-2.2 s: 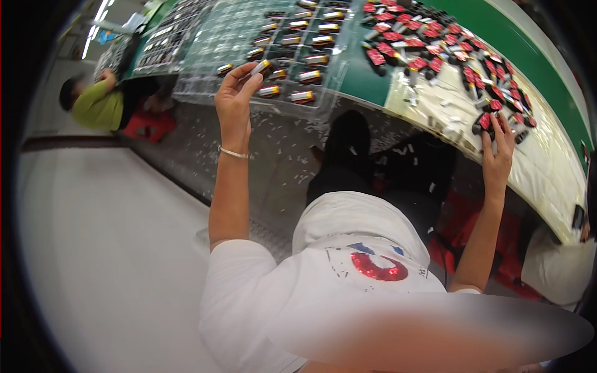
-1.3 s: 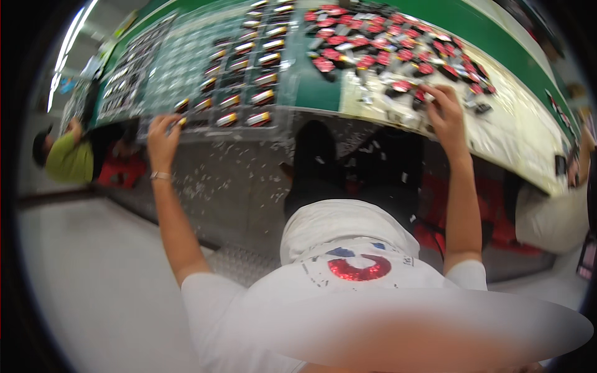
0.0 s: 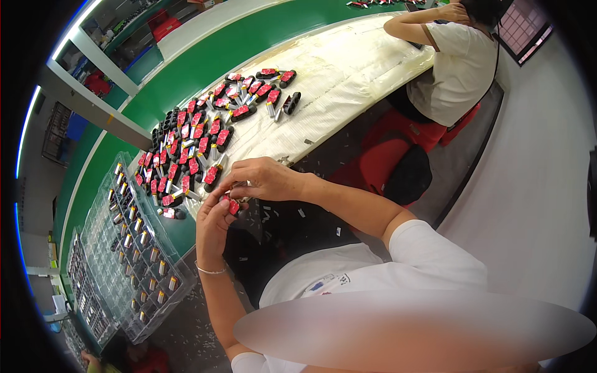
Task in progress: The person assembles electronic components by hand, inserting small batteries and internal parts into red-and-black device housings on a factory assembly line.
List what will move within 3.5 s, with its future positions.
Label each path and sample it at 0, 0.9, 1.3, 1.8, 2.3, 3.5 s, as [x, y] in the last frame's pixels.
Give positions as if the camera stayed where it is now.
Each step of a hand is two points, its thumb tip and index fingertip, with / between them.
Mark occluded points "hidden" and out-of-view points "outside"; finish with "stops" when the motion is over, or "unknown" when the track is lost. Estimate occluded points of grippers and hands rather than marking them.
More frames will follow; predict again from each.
red-and-black device with silver battery: [230, 204] [227, 237] [226, 235] [224, 248] [226, 236] [218, 230]
left hand: [221, 198]/[229, 186] [220, 222]/[227, 222] [216, 221]/[222, 222] [217, 228]/[225, 231] [215, 220]/[224, 215] [227, 233]/[214, 219]
right hand: [234, 196]/[226, 190] [238, 217]/[219, 219] [232, 216]/[215, 217] [222, 217]/[222, 216] [232, 216]/[220, 207] [230, 225]/[212, 223]

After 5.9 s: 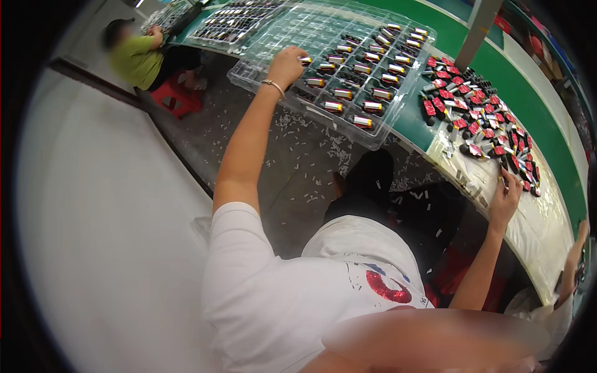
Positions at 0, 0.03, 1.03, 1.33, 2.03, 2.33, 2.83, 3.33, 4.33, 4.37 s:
red-and-black device with silver battery: [304, 61] [303, 61] [303, 41] stops
red-and-black device with silver battery: [505, 167] [505, 165] [502, 166] [501, 165] [497, 162] [492, 159] [496, 160] [502, 164] [448, 167] [447, 166]
clear plastic compartment tray: [334, 65] [334, 65] [334, 65] [340, 58] [335, 37] [333, 37] [414, 35] stops
left hand: [296, 60]/[302, 57] [297, 60]/[303, 57] [292, 67]/[291, 57] [286, 73]/[275, 61] [277, 54]/[269, 47] [271, 50]/[251, 47] [440, 93]/[426, 68] [450, 126]/[450, 107] [460, 158]/[460, 161] [460, 157]/[459, 161]
right hand: [499, 178]/[502, 168] [500, 178]/[503, 167] [496, 176]/[500, 168] [495, 176]/[498, 167] [492, 181]/[497, 170] [489, 182]/[492, 169] [493, 181]/[496, 171] [505, 181]/[509, 172] [471, 170]/[465, 156] [470, 170]/[464, 155]

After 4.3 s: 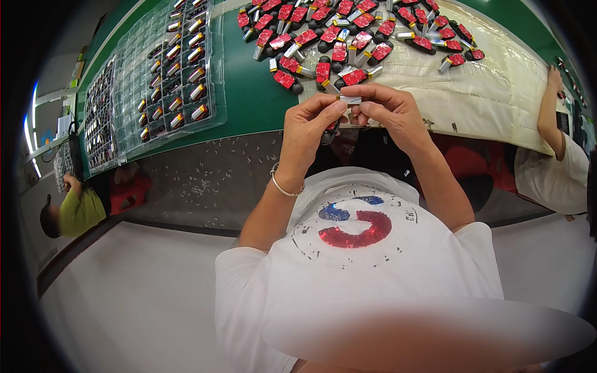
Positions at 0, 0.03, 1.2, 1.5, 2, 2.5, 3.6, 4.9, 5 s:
red-and-black device with silver battery: [332, 124] [330, 125] [335, 134] [338, 132] [348, 105] [336, 108] [339, 103] [137, 100] [142, 90]
left hand: [339, 105]/[344, 104] [338, 105]/[343, 105] [348, 119]/[349, 119] [346, 112]/[359, 115] [346, 118]/[338, 90] [337, 116]/[333, 97] [335, 117]/[327, 96] [140, 101]/[136, 97] [141, 96]/[138, 90]
right hand: [363, 105]/[346, 93] [362, 106]/[344, 93] [372, 91]/[365, 93] [369, 115]/[360, 101] [363, 100]/[353, 81] [348, 114]/[338, 94] [350, 115]/[342, 82] [380, 73]/[374, 63] [382, 73]/[375, 64]

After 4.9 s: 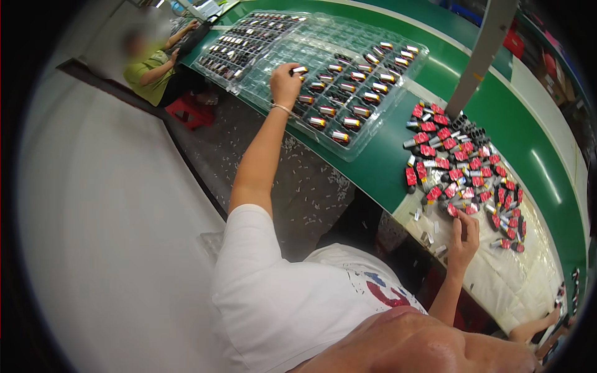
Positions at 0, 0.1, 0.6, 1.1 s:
left hand: [298, 74]/[299, 67] [300, 71]/[304, 65] [305, 73]/[305, 59] [273, 99]/[263, 90]

